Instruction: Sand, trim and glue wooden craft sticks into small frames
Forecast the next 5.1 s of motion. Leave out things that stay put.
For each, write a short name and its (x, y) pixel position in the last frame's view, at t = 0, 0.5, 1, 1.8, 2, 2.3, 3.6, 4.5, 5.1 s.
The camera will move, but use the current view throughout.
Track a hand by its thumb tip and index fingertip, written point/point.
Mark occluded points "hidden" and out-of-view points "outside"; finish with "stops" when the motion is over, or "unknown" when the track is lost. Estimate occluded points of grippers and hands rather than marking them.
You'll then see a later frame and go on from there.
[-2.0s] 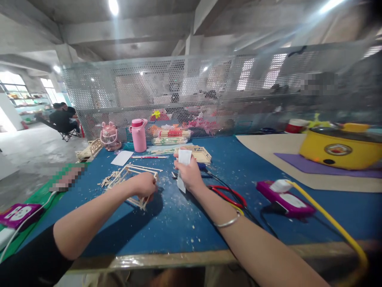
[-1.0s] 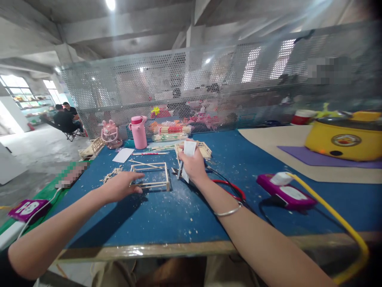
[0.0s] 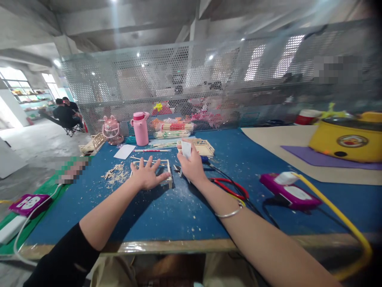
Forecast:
open rectangular wooden stick frame: (152, 173) (152, 173) (152, 173) (149, 146) (143, 147) (146, 151) (141, 150) (140, 152) (144, 153)
white sandpaper strip: (186, 151) (186, 151) (186, 151) (189, 155) (181, 152) (164, 162) (162, 166) stops
right hand: (179, 153)/(180, 140) (179, 152)/(180, 140) (178, 152)/(180, 139) (185, 151)/(188, 140) (179, 157)/(180, 144) (161, 165)/(154, 153) (161, 177)/(150, 156) stops

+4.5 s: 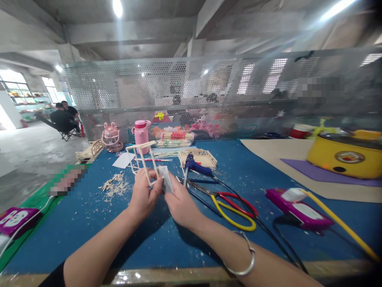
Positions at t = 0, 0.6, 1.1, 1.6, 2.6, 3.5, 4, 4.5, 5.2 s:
open rectangular wooden stick frame: (143, 163) (147, 164) (143, 162) (148, 163) (146, 163) (137, 160) (158, 190) (148, 183) (146, 197)
white sandpaper strip: (165, 179) (166, 179) (165, 181) (166, 178) (165, 180) (171, 177) (201, 158) (198, 157) (196, 157)
left hand: (161, 178)/(161, 182) (162, 180)/(163, 184) (160, 177)/(160, 181) (162, 179)/(163, 183) (162, 178)/(162, 182) (150, 173)/(150, 177) (140, 176)/(140, 173) (133, 182)/(140, 180) (154, 185)/(148, 171)
right hand: (166, 193)/(153, 168) (166, 193)/(153, 168) (164, 193)/(154, 167) (164, 189)/(155, 165) (164, 193)/(155, 167) (172, 190)/(163, 164) (196, 164)/(194, 149) (194, 165)/(193, 149) (193, 165)/(191, 150)

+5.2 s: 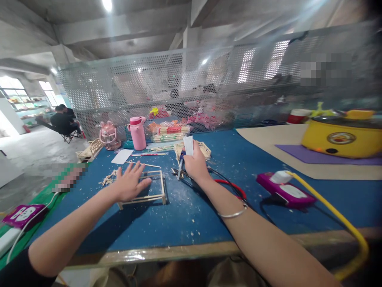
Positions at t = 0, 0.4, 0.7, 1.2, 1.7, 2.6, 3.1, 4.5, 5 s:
open rectangular wooden stick frame: (143, 188) (143, 188) (143, 188) (149, 187) (149, 188) (149, 188) (149, 188) (147, 153) (146, 153)
white sandpaper strip: (189, 148) (179, 151) (181, 151) (178, 153) (177, 155) (178, 153) (178, 153) (158, 164) (159, 169)
left hand: (149, 177)/(144, 164) (149, 179)/(146, 166) (102, 164)/(105, 163) (129, 174)/(128, 169) (151, 186)/(144, 172) (154, 182)/(146, 167) (124, 207)/(131, 190) (153, 168)/(153, 172) (154, 170)/(154, 172)
right hand: (186, 156)/(184, 141) (179, 162)/(176, 144) (180, 161)/(176, 145) (178, 164)/(174, 147) (175, 163)/(171, 147) (175, 158)/(174, 146) (176, 158)/(174, 146) (160, 164)/(153, 155) (161, 164)/(152, 159)

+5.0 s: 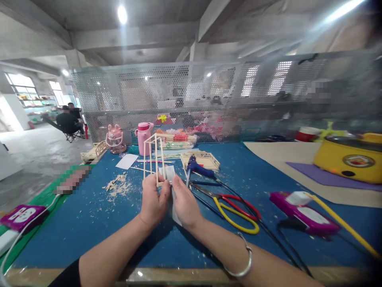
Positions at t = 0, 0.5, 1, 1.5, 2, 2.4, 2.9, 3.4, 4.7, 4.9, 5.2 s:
open rectangular wooden stick frame: (155, 160) (156, 165) (153, 162) (151, 161) (154, 162) (157, 162) (157, 163) (156, 163) (151, 159) (146, 158) (142, 157)
right hand: (175, 174)/(162, 167) (173, 175)/(161, 168) (174, 175)/(161, 169) (174, 176)/(162, 168) (173, 177)/(162, 168) (174, 176)/(162, 169) (175, 176)/(164, 171) (177, 176)/(163, 169) (173, 181)/(162, 170) (171, 181)/(161, 169) (159, 190)/(158, 168)

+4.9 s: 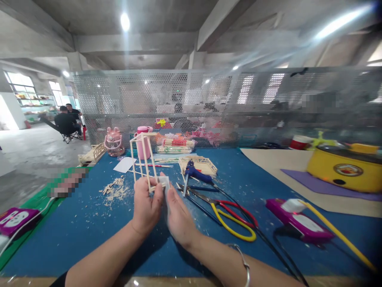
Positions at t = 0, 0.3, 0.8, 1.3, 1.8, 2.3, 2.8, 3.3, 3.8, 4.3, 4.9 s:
white sandpaper strip: (164, 184) (164, 190) (166, 193) (165, 189) (166, 184) (165, 190) (165, 185) (165, 189) (165, 183) (162, 187) (163, 190)
right hand: (169, 186)/(159, 173) (157, 194)/(156, 172) (160, 193)/(156, 173) (159, 194)/(156, 173) (160, 193)/(157, 172) (160, 196)/(156, 172) (161, 195)/(158, 172) (161, 199)/(159, 171) stops

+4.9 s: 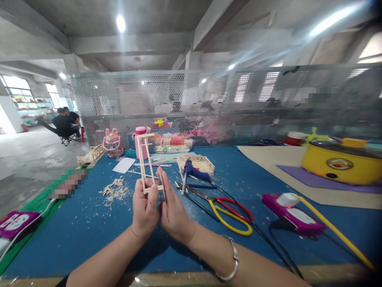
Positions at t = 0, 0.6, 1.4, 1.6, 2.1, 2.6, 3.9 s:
open rectangular wooden stick frame: (149, 163) (138, 166) (140, 165) (143, 168) (143, 166) (154, 171) (148, 170)
white sandpaper strip: (162, 188) (178, 176) (170, 178) (161, 179) (161, 183) (166, 179) (164, 179)
left hand: (153, 183)/(153, 188) (134, 167)/(138, 171) (151, 174)/(153, 178) (157, 179)/(157, 182) (158, 179)/(158, 183) (163, 185)/(163, 187) (160, 183)/(159, 186)
right hand: (163, 197)/(165, 170) (172, 184)/(170, 161) (166, 190)/(160, 169) (163, 195)/(156, 169) (161, 195)/(158, 168) (161, 194)/(158, 168) (161, 197)/(162, 167)

